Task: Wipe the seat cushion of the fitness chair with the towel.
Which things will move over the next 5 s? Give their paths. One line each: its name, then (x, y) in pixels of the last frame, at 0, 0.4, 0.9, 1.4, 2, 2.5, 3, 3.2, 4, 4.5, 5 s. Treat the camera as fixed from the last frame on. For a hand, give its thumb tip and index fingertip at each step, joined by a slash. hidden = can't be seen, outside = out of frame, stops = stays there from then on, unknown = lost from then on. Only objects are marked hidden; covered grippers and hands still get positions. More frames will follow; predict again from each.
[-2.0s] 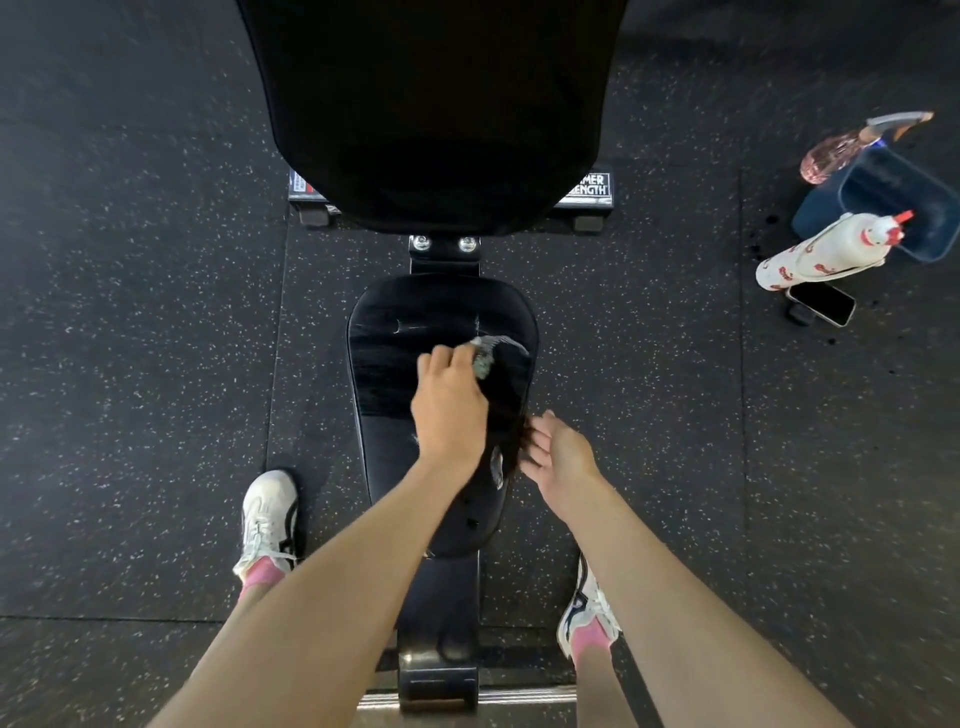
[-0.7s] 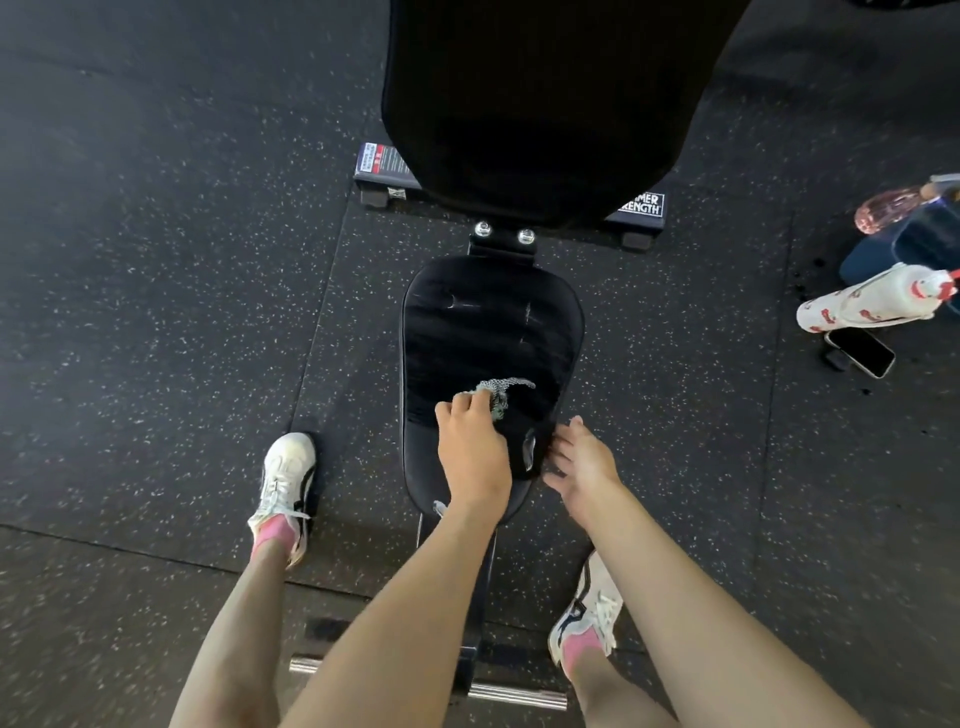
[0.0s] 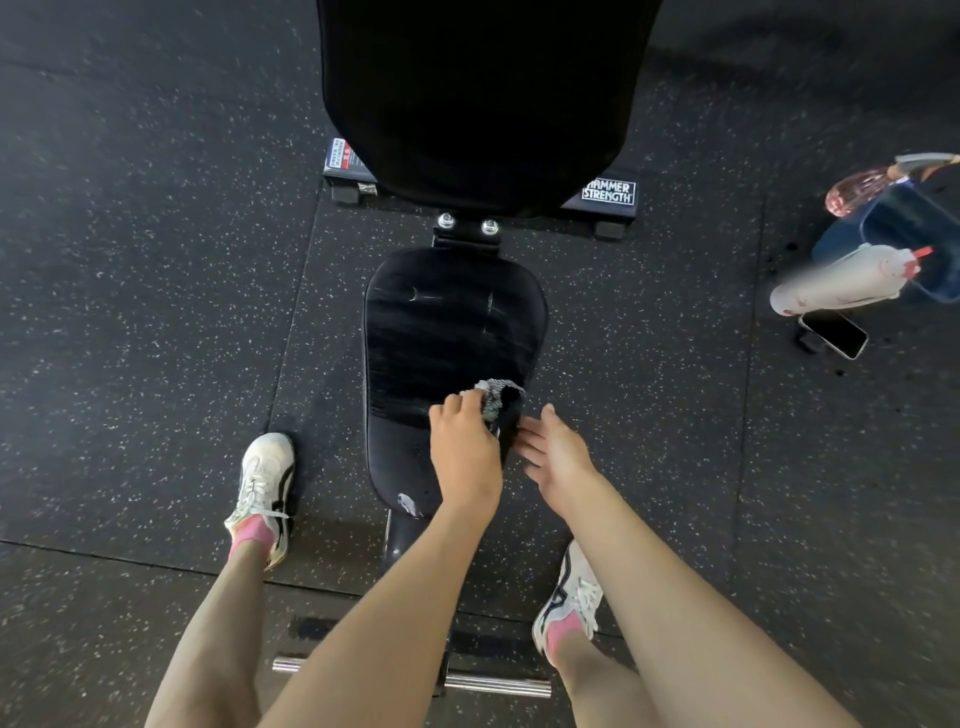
green mesh towel: (492, 399) (541, 413) (532, 429) (370, 404) (462, 430) (440, 420) (470, 420) (501, 437) (513, 485) (521, 480) (356, 438)
left hand: (468, 424)/(473, 388) (515, 427)/(528, 395) (497, 435)/(523, 408) (359, 425)/(359, 404) (427, 456)/(444, 420) (418, 451)/(424, 416) (444, 446)/(449, 409) (472, 457)/(485, 424) (477, 487)/(507, 472) (484, 474)/(518, 452) (339, 456)/(346, 424)
right hand: (543, 410)/(509, 423) (566, 411)/(524, 426) (569, 418)/(528, 436) (549, 424)/(513, 445) (538, 438)/(505, 456) (541, 438)/(504, 458) (555, 440)/(510, 461) (559, 440)/(508, 457) (579, 455)/(520, 473) (562, 477)/(513, 487) (533, 492)/(491, 492)

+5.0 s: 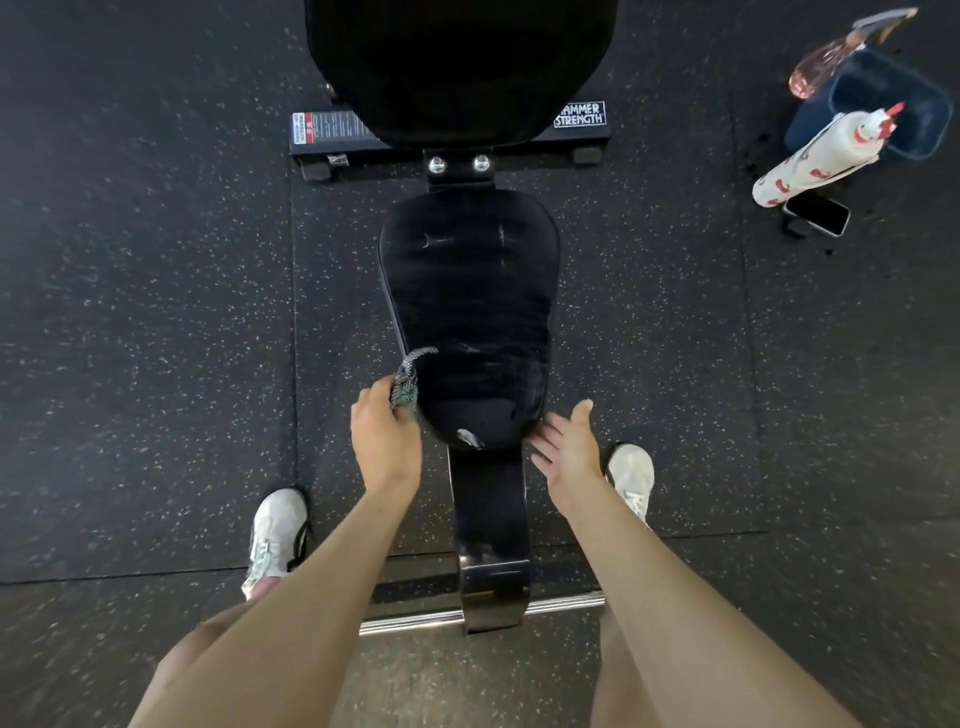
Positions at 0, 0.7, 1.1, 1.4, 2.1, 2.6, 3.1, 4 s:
green mesh towel: (405, 387) (487, 402) (497, 395) (570, 422) (526, 459) (476, 471) (424, 446) (438, 352)
left hand: (394, 406)/(392, 376) (460, 425)/(468, 384) (479, 435)/(481, 392) (550, 434)/(569, 415) (503, 453)/(534, 447) (470, 455)/(502, 456) (392, 439)/(432, 428) (410, 370)/(423, 337)
right hand: (583, 401)/(539, 415) (577, 405)/(535, 416) (581, 401)/(534, 419) (597, 399)/(550, 418) (586, 408)/(542, 422) (569, 414)/(531, 420) (517, 445)/(502, 458) (458, 346)/(462, 339)

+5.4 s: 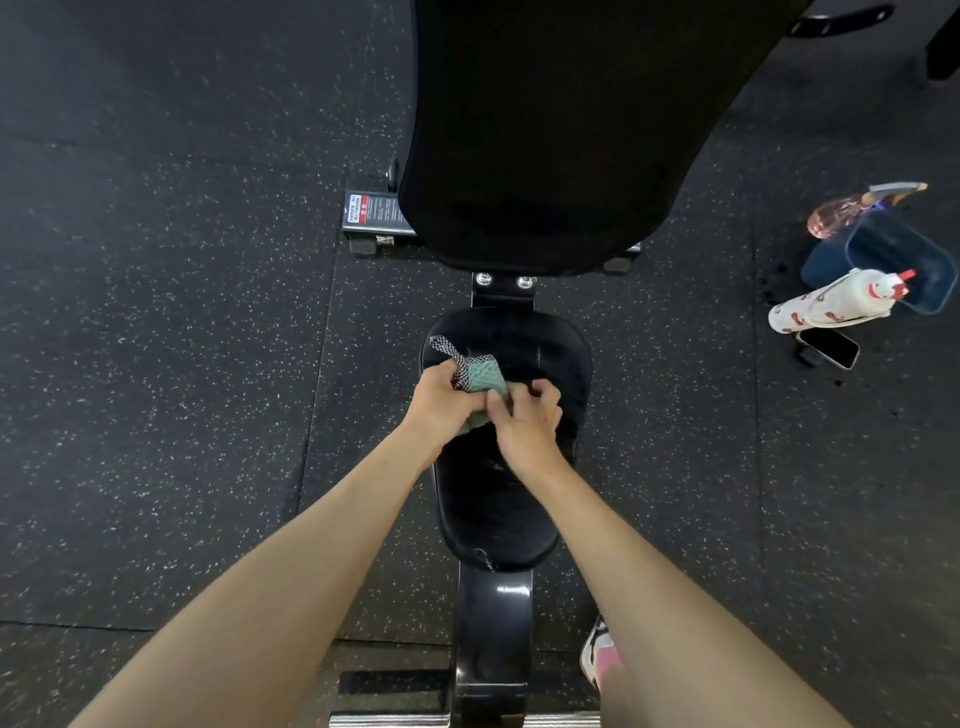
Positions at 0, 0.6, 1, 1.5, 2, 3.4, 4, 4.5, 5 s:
green mesh towel: (478, 380) (482, 379) (469, 343) (497, 365) (396, 308) (464, 300) (489, 303) (518, 308) (612, 370)
left hand: (494, 396)/(487, 377) (456, 413)/(473, 394) (454, 372)/(460, 350) (483, 408)/(493, 380) (372, 339)/(390, 317) (454, 317)/(452, 311) (468, 326)/(489, 297) (507, 337)/(515, 316) (582, 382)/(610, 364)
right hand: (496, 387)/(500, 383) (504, 410)/(506, 364) (503, 414)/(505, 365) (509, 418)/(504, 375) (508, 417)/(506, 364) (564, 407)/(590, 365) (588, 411)/(596, 369) (593, 419)/(598, 376) (583, 432)/(591, 394)

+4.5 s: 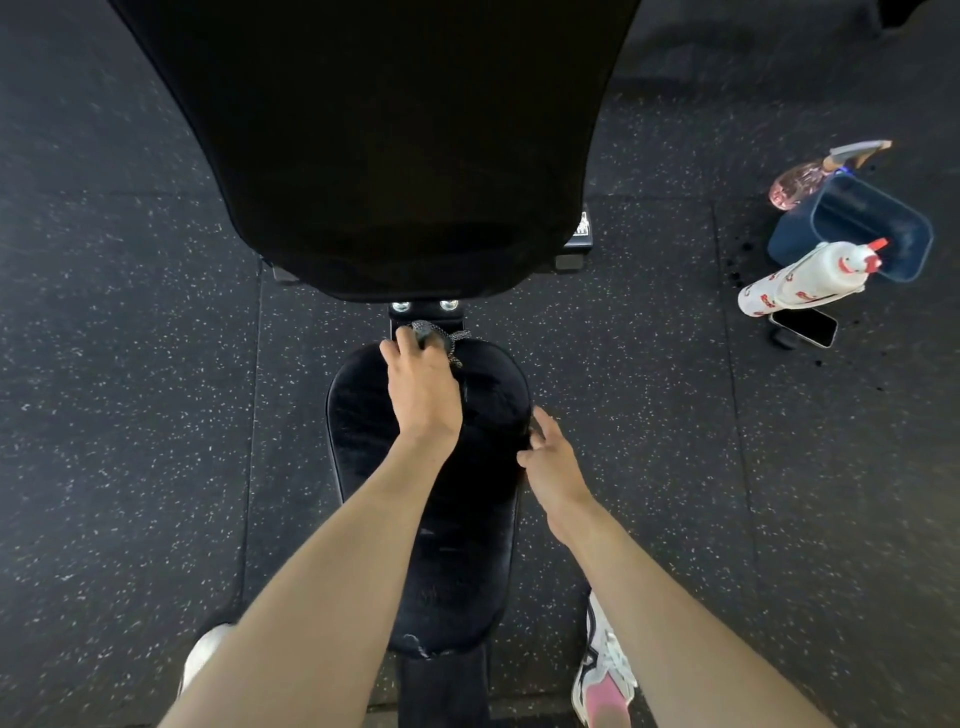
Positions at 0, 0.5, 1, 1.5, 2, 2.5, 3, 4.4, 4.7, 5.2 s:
green mesh towel: (434, 339) (550, 402) (448, 374) (428, 378) (543, 442) (532, 400) (533, 386) (509, 470) (443, 456) (487, 472)
left hand: (423, 376)/(432, 349) (515, 419)/(548, 394) (422, 401)/(443, 363) (404, 413)/(423, 367) (507, 464)/(542, 432) (502, 413)/(536, 389) (500, 400)/(537, 378) (473, 492)/(510, 451) (402, 491)/(438, 442) (457, 502)/(486, 457)
right hand: (531, 463)/(537, 407) (522, 479)/(533, 428) (525, 479)/(521, 422) (527, 489)/(526, 441) (544, 514)/(526, 469) (538, 527)/(522, 485) (539, 540)/(513, 499) (535, 553)/(513, 508) (531, 561)/(512, 510) (533, 574)/(520, 520)

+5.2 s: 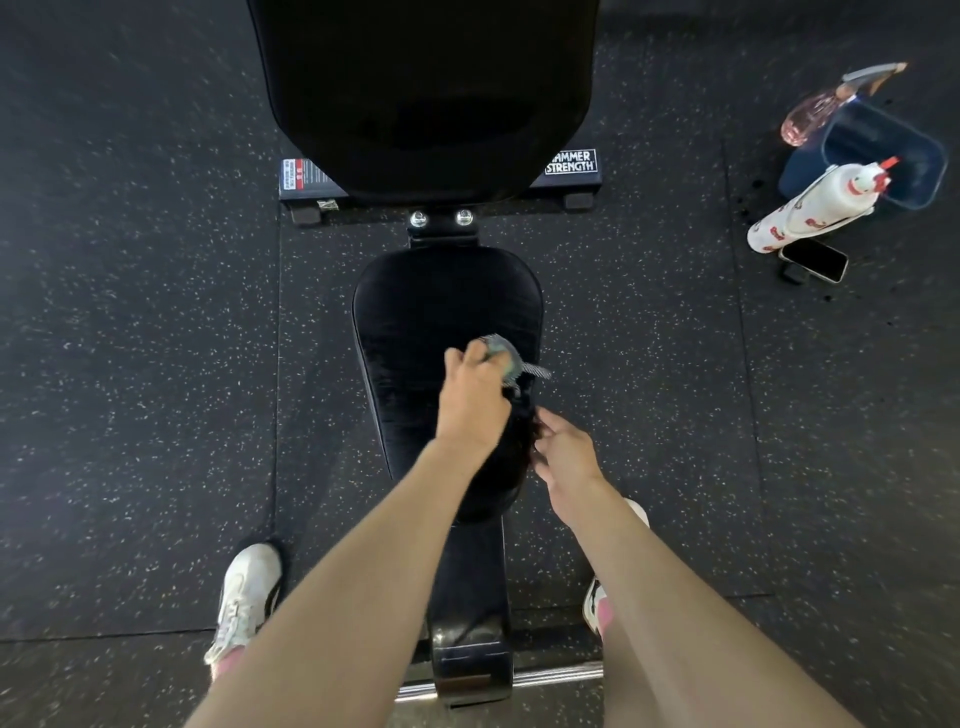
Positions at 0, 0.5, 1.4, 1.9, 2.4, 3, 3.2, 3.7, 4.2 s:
green mesh towel: (502, 360) (361, 345) (406, 371) (541, 356) (539, 439) (523, 419) (524, 461) (406, 405) (444, 412)
left hand: (475, 386)/(501, 349) (341, 374)/(350, 330) (400, 407)/(404, 364) (511, 376)/(537, 343) (507, 447)/(546, 436) (492, 439)/(529, 411) (491, 468)/(534, 456) (400, 441)/(408, 403) (417, 446)/(440, 396)
right hand: (546, 456)/(533, 415) (534, 456)/(529, 414) (540, 470)/(526, 428) (544, 471)/(524, 430) (562, 491)/(544, 468) (559, 469)/(545, 452) (549, 484)/(533, 460) (544, 466)/(536, 438) (545, 470)/(534, 439)

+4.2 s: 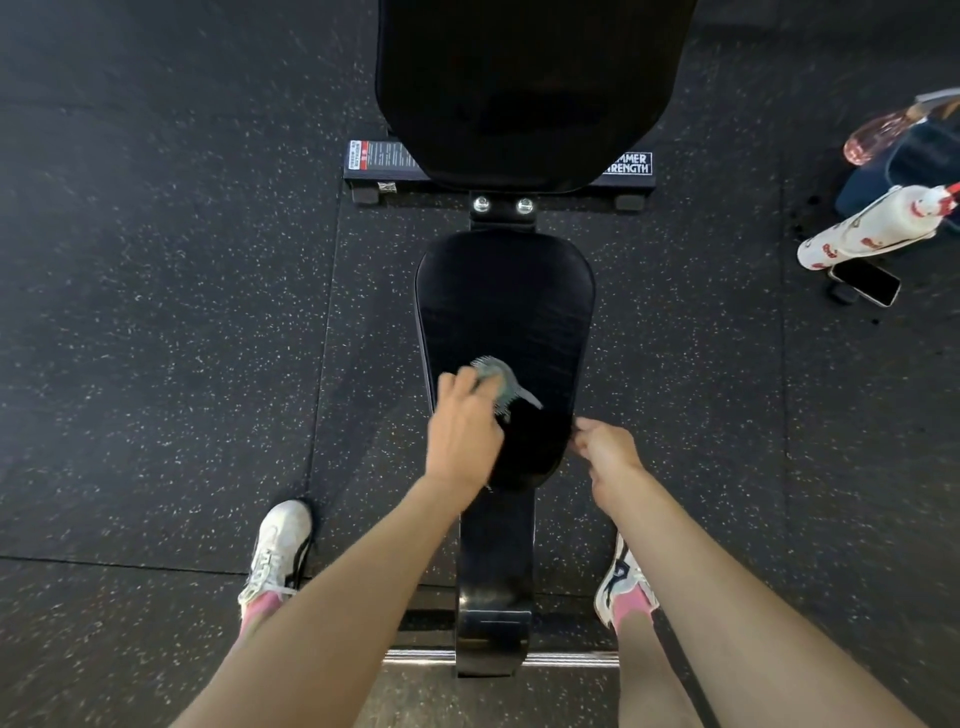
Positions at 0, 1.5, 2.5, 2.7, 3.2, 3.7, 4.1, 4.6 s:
green mesh towel: (497, 384) (585, 394) (455, 395) (494, 437) (457, 405) (537, 445) (566, 446) (452, 454)
left hand: (469, 412)/(494, 369) (556, 400)/(585, 385) (435, 421)/(456, 378) (471, 461)/(493, 421) (451, 440)/(455, 400) (502, 454)/(545, 424) (541, 464)/(572, 449) (411, 483)/(455, 437)
right hand: (584, 450)/(574, 422) (583, 470)/(576, 449) (608, 449)/(568, 450) (604, 449)/(566, 451) (604, 450)/(565, 452) (615, 452)/(574, 452) (616, 473)/(563, 464) (671, 483)/(645, 487)

